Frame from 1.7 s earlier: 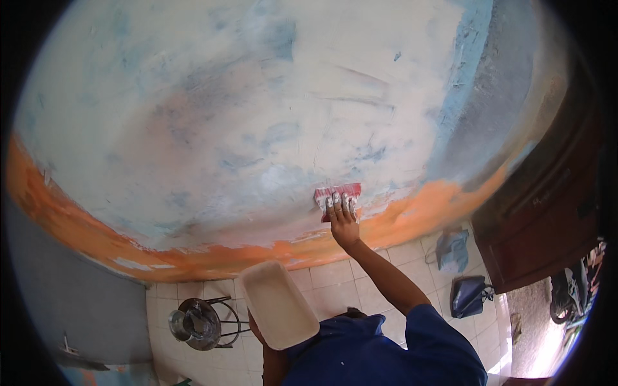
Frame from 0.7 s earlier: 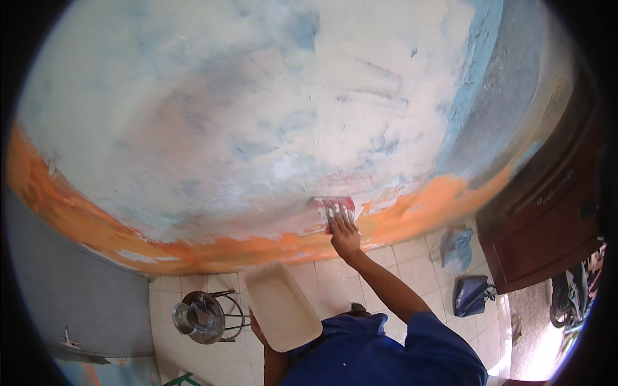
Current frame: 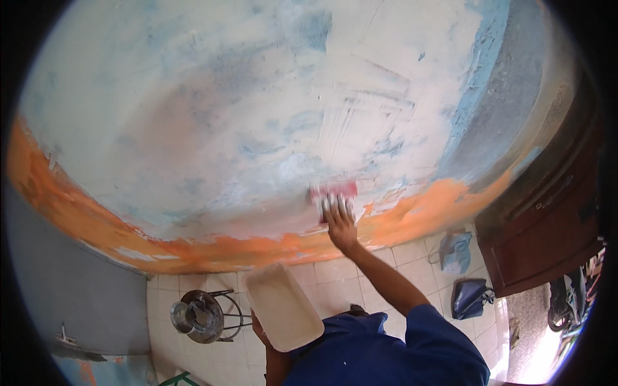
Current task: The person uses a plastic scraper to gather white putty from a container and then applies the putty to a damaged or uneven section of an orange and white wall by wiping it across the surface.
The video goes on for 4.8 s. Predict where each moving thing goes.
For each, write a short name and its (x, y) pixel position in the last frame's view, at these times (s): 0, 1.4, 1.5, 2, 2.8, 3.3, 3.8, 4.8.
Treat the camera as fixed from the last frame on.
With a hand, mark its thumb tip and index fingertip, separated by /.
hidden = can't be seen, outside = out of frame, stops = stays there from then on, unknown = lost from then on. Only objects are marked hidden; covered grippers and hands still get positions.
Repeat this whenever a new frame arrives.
red plastic scraper: (334, 199) (390, 146) (384, 159) (376, 217) (386, 233) (380, 160) (381, 194) (377, 257)
pink rectangular putty container: (284, 308) hidden hidden hidden hidden hidden hidden (310, 307)
right hand: (330, 220)/(326, 205) (386, 170)/(382, 151) (380, 180)/(374, 159) (378, 227)/(372, 215) (385, 241)/(383, 227) (372, 182)/(367, 165) (377, 215)/(373, 199) (390, 269)/(386, 257)

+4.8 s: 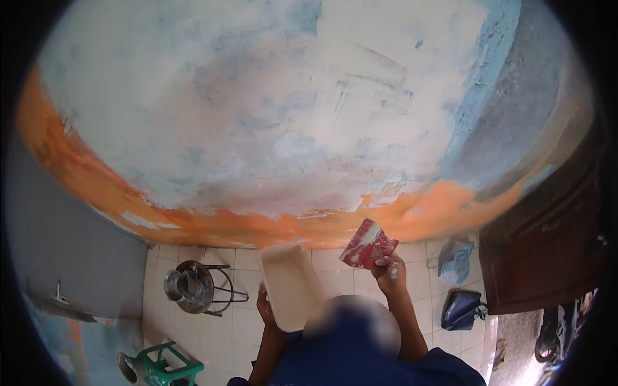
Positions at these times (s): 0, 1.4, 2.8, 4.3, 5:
red plastic scraper: (368, 248) (323, 246) (355, 303) (369, 248) (463, 67)
pink rectangular putty container: (292, 287) (305, 285) (318, 290) (320, 258) (330, 257)
left hand: (261, 285)/(276, 273) (273, 276)/(295, 264) (289, 275)/(312, 266) (289, 251)/(310, 238) (296, 249)/(323, 235)
right hand: (379, 263)/(377, 250) (325, 240)/(321, 222) (350, 290)/(353, 283) (388, 258)/(383, 246) (453, 99)/(454, 73)

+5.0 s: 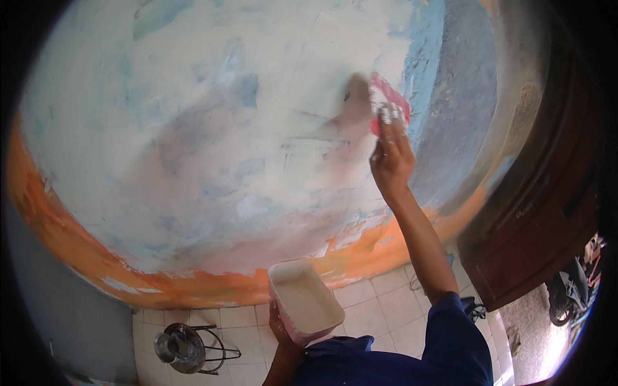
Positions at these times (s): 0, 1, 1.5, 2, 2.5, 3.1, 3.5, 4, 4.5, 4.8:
red plastic scraper: (388, 106) (346, 183) (352, 172) (352, 124) (341, 190) (377, 126) (363, 195) (360, 156) (342, 221) (392, 173)
pink rectangular putty container: (304, 301) (294, 308) (294, 310) (295, 309) (296, 311) (297, 313) (305, 307) (301, 316) (297, 316) (299, 323)
left hand: (271, 299)/(294, 283) (258, 311)/(277, 294) (260, 313)/(278, 296) (262, 313)/(276, 296) unknown
right hand: (385, 138)/(380, 115) (360, 203)/(346, 187) (352, 200)/(341, 183) (355, 159)/(346, 138) (340, 215)/(331, 199) (380, 155)/(370, 133) (368, 218)/(356, 201) (358, 187)/(350, 163) (350, 241)/(339, 228) (383, 199)/(379, 181)

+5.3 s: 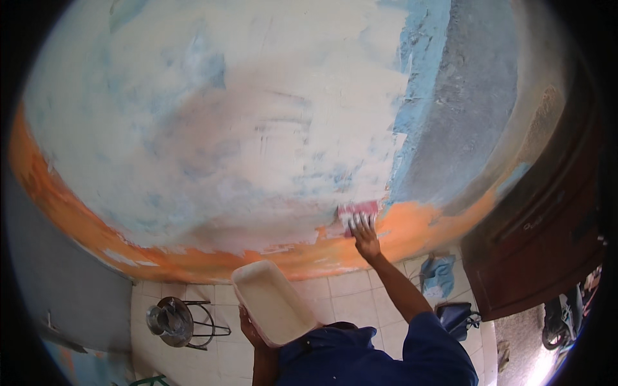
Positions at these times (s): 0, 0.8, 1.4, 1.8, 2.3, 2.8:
red plastic scraper: (358, 216) (389, 155) (415, 119) (398, 176) (417, 75) (377, 194)
pink rectangular putty container: (274, 303) (280, 301) (286, 302) (284, 294) (285, 300) (282, 303)
left hand: (240, 307)/(253, 292) (246, 302)/(261, 286) (250, 302)/(266, 286) (248, 296)/(265, 280) (250, 302)/(265, 284) (249, 303)/(264, 288)
right hand: (360, 236)/(351, 221) (390, 179)/(379, 160) (416, 146)/(408, 122) (397, 197)/(389, 180) (423, 113)/(411, 82) (386, 216)/(373, 198)

